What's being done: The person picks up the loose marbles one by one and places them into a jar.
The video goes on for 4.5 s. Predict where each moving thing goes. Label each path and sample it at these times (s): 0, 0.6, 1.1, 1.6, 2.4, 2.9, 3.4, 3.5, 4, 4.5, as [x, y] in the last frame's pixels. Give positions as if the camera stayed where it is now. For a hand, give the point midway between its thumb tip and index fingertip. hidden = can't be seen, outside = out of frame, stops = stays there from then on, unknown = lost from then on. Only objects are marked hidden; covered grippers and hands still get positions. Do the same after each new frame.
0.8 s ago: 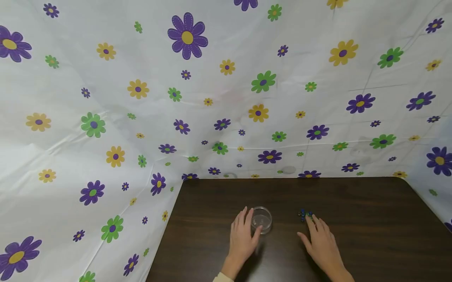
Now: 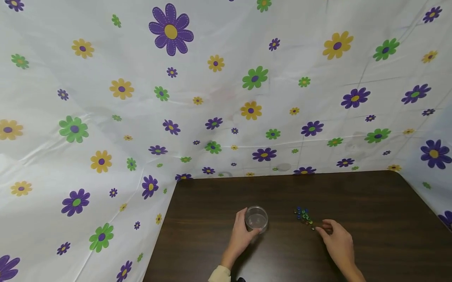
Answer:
clear round jar: [256, 219] [262, 218] [263, 218] [264, 219] [264, 219] [264, 220] [266, 223] stops
small pale glass marble: [313, 228] hidden hidden hidden hidden [312, 224] [305, 219] [302, 218] [287, 215] [275, 216]
left hand: [258, 219] [264, 218] [265, 218] [266, 219] [266, 219] [266, 220] [269, 223] stops
right hand: [324, 228] [319, 228] [316, 230] [315, 230] [315, 230] [317, 228] [310, 223] [307, 222] [292, 218] [279, 218]

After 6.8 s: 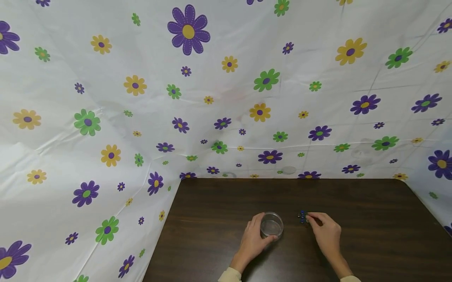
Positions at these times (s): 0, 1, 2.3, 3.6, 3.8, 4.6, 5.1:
yellow-green glass marble: hidden hidden hidden [317, 223] [315, 223] [304, 218] [296, 218]
right hand: [312, 218] [319, 227] [317, 228] [322, 227] [321, 227] [308, 222] [301, 221]

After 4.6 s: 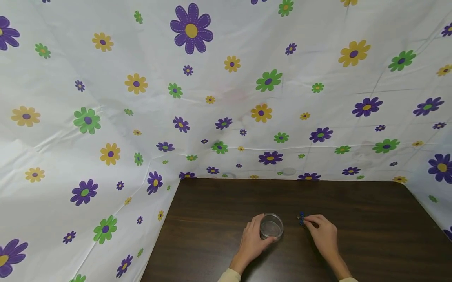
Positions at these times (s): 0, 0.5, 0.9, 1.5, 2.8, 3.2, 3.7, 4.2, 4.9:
yellow-green glass marble: [304, 220] [296, 220] [290, 219] [283, 221] [276, 225] [275, 225] [275, 225] hidden hidden
right hand: [308, 223] [301, 223] [296, 223] [289, 224] [280, 228] [280, 228] [279, 227] [281, 226] [296, 224]

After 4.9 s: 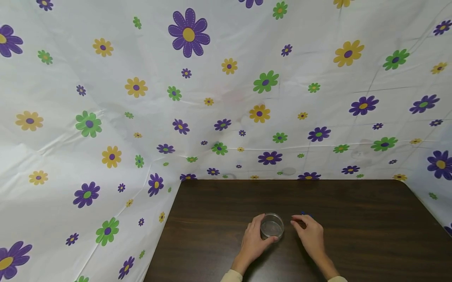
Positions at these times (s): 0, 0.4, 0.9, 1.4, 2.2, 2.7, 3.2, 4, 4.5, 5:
dark amber glass marble: hidden hidden hidden hidden [307, 227] [308, 227] [306, 223] [294, 220] [287, 219] [276, 222]
right hand: [296, 223] [308, 223] [314, 226] [314, 229] [312, 231] [314, 230] [311, 226] [299, 223] [292, 222] [281, 224]

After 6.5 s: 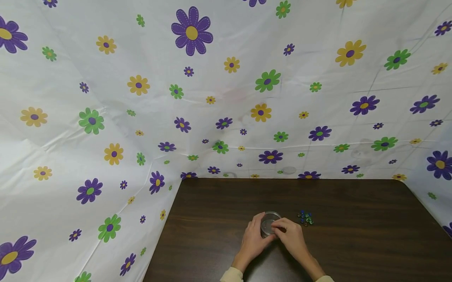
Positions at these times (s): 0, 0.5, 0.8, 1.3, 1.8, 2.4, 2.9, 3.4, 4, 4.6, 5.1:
right hand: [275, 230] [277, 229] [276, 230] [284, 224] [302, 221] [310, 224] stops

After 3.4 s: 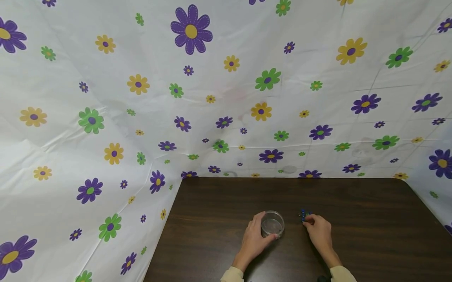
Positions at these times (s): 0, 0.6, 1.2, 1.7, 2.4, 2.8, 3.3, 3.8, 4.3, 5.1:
dark glass marble: hidden hidden hidden hidden [304, 222] [304, 222] [302, 221] [298, 219] [292, 216] [284, 218]
right hand: [308, 223] [309, 225] [309, 225] [309, 225] [309, 226] [309, 225] [306, 223] [303, 222] [297, 218] [288, 221]

